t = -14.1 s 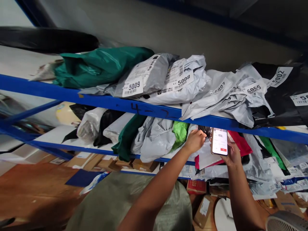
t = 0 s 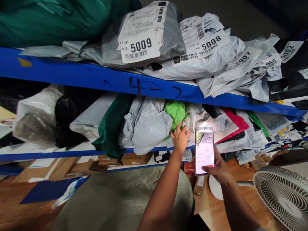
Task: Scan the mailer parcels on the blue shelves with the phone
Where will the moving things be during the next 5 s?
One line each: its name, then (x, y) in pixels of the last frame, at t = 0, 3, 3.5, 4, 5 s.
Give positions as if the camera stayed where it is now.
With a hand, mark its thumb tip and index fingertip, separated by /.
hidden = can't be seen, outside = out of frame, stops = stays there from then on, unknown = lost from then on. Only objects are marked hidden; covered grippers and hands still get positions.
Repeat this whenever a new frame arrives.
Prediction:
smartphone: (205, 152) (179, 126) (177, 125) (184, 133) (212, 145)
right hand: (202, 169)/(205, 142) (178, 118)/(177, 120) (176, 116)/(176, 119) (186, 146)/(184, 127) (213, 157)/(211, 135)

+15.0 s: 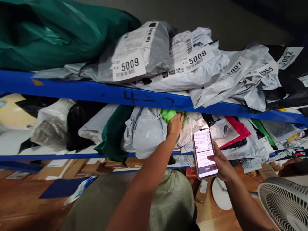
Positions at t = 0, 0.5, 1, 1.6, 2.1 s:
smartphone: (205, 153) (209, 158) (208, 164) (207, 167) (203, 166)
left hand: (180, 120)/(182, 114) (178, 121)/(178, 122) (183, 135)/(182, 132) (186, 138)/(189, 128) (186, 139)/(190, 130)
right hand: (205, 159)/(205, 141) (212, 174)/(209, 146) (215, 181)/(210, 153) (212, 174)/(210, 155) (206, 183)/(208, 154)

